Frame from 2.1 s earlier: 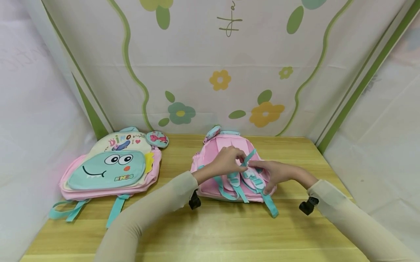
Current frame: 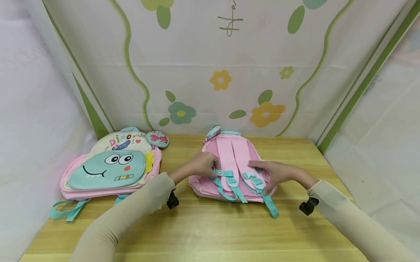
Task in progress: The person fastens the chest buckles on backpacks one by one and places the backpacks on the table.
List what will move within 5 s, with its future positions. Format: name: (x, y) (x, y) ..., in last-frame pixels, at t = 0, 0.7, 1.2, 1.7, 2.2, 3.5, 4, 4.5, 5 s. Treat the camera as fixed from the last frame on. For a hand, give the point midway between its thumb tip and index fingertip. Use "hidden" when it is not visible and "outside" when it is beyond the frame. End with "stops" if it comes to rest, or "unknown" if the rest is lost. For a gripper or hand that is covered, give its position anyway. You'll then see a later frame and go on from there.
left hand: (217, 176) (217, 173) (217, 171) (216, 169) (218, 168) (222, 165) stops

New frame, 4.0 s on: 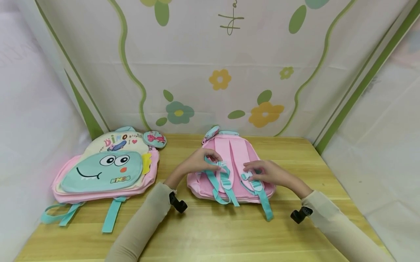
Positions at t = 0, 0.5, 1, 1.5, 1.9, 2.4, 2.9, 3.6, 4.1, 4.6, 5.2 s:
right hand: (247, 177) (249, 176) (251, 177) (250, 176) (244, 176) (238, 178) (238, 181) (239, 182) (240, 182) (240, 181) (240, 178)

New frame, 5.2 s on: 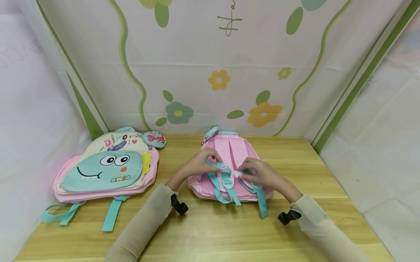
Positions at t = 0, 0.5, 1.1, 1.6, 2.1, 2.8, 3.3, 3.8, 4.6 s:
right hand: (239, 177) (239, 172) (238, 169) (236, 167) stops

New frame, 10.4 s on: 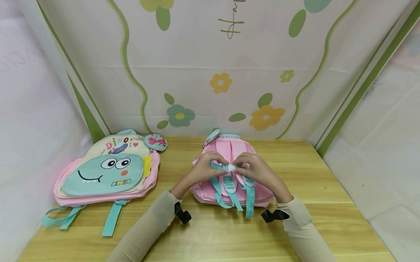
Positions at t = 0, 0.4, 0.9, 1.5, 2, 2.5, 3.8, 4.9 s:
left hand: (229, 171) (229, 171) (232, 173) (233, 176) (232, 179) (232, 180) stops
right hand: (233, 170) (234, 171) (237, 173) (238, 176) (237, 179) (237, 180) (239, 183) (240, 183)

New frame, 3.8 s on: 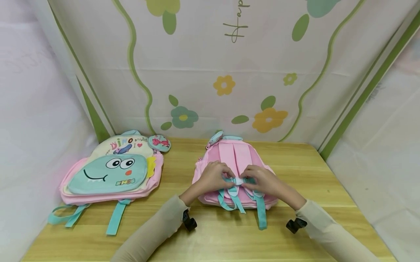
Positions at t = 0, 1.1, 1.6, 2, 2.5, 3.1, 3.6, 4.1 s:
left hand: (235, 183) (235, 184) (235, 183) (235, 184) (235, 183) (236, 179) (229, 173) (212, 167)
right hand: (242, 184) (243, 184) (243, 184) (243, 184) (243, 183) (241, 180) (238, 176) (229, 170)

